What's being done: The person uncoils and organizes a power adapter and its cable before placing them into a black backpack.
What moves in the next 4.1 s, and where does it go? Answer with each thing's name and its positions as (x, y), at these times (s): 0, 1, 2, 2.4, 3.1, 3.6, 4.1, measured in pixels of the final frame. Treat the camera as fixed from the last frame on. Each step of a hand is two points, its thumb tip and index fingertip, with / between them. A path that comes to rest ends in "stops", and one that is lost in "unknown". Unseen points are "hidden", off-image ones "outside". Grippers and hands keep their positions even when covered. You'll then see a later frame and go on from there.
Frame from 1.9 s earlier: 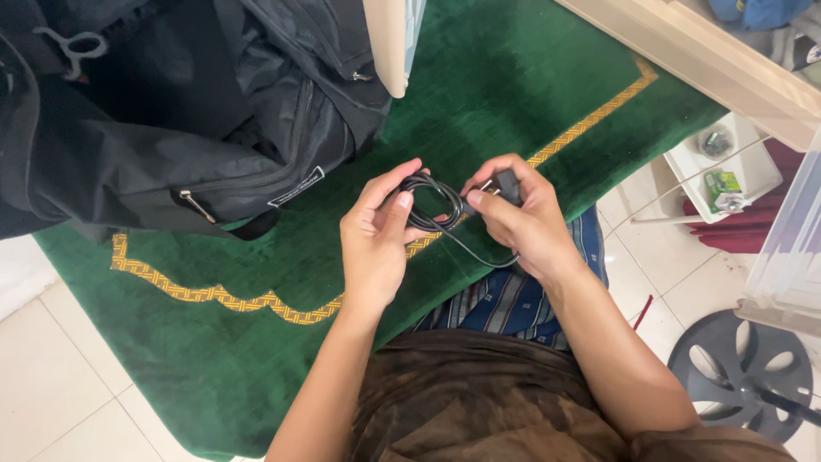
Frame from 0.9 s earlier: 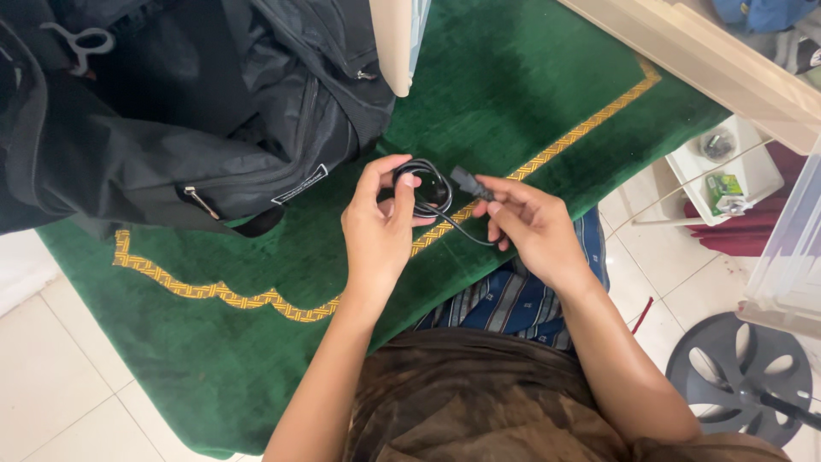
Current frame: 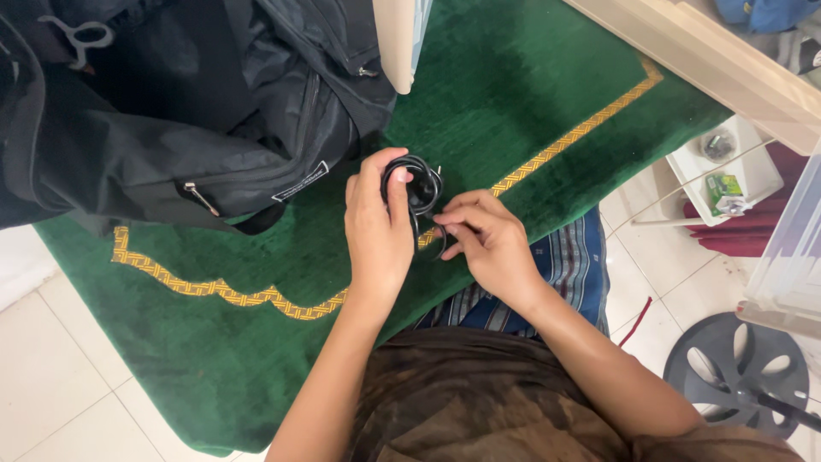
black coiled power cable: (414, 186) (411, 224) (401, 231) (432, 233) (430, 209) (433, 205) (437, 208)
left hand: (398, 175)/(399, 155) (396, 208)/(407, 190) (394, 213)/(401, 195) (426, 216)/(436, 201) (421, 193)/(426, 173) (414, 218)/(433, 177) (401, 215)/(406, 177)
right hand: (448, 227)/(437, 220) (422, 212)/(407, 196) (448, 171)/(443, 148) (503, 142)/(492, 123) (462, 214)/(449, 186) (439, 210)/(446, 200) (456, 211)/(443, 185)

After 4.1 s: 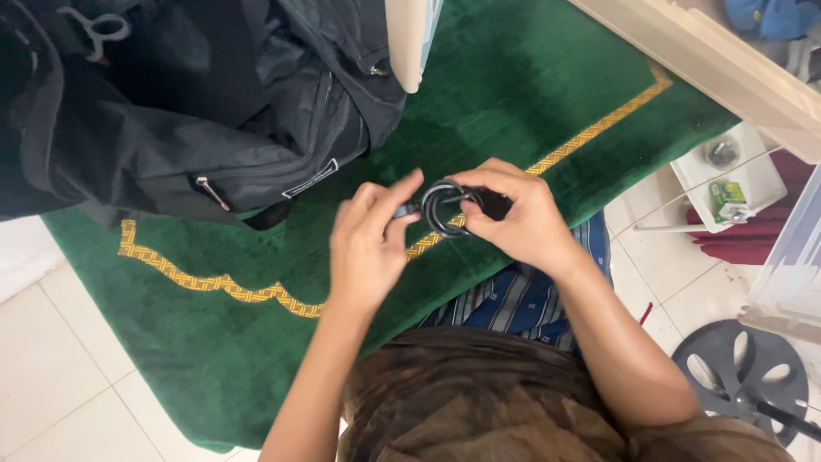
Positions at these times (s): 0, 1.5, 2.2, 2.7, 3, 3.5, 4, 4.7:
black coiled power cable: (446, 208) (371, 217) (251, 219) (123, 103) outside outside (33, 144) (33, 144)
black zippered bag: (192, 95) (192, 95) (192, 95) (192, 95) (148, 51) (158, 51) (165, 46) (188, 46)
left hand: (410, 214)/(417, 176) (301, 234)/(290, 193) (115, 243)/outside outside outside outside outside (127, 251)/(115, 234)
right hand: (465, 211)/(453, 185) (398, 233)/(362, 197) (203, 248)/(145, 220) (3, 126)/outside outside outside outside (145, 248)/(88, 227)

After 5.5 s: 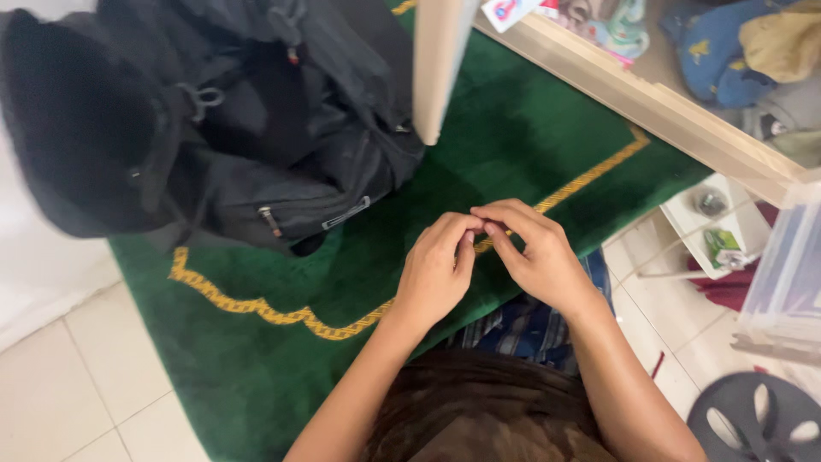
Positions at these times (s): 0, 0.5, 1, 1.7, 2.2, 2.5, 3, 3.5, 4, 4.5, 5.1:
black zippered bag: (231, 115) (231, 115) (231, 115) (231, 115) (231, 124) (239, 119) (256, 117) (253, 124) (222, 115) (227, 128) (201, 94)
left hand: (472, 234)/(478, 225) (501, 193)/(509, 187) (479, 201)/(482, 193) (123, 275)/(128, 263) (78, 255)/outside (100, 271)/(72, 218) outside/(24, 57) (14, 39)/(32, 59) outside outside outside
right hand: (488, 228)/(479, 209) (528, 190)/(520, 175) (502, 196)/(491, 184) (246, 211)/(223, 204) (100, 129)/(103, 68) (131, 123)/(133, 100) (121, 126)/(122, 108) (100, 113)/(103, 102) (60, 119)/(57, 103) outside (21, 202)/(8, 189)

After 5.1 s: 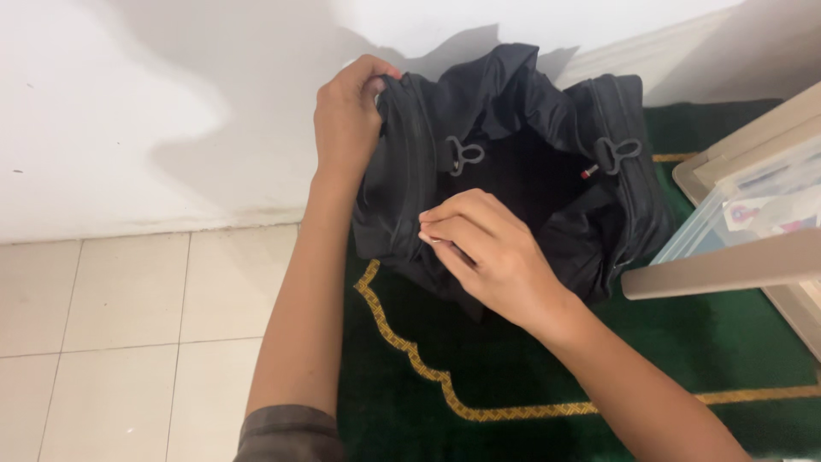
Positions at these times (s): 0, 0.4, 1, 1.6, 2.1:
black zippered bag: (508, 182) (504, 196) (536, 207) (511, 216) (511, 216)
left hand: (375, 83)/(392, 74) (412, 204)/(456, 197) (397, 177)/(412, 183) (423, 257)/(450, 223) (462, 321)/(509, 286)
right hand: (427, 233)/(438, 228) (454, 224)/(465, 219) (414, 300)/(415, 298) (508, 349)/(524, 336) (542, 339)/(547, 336)

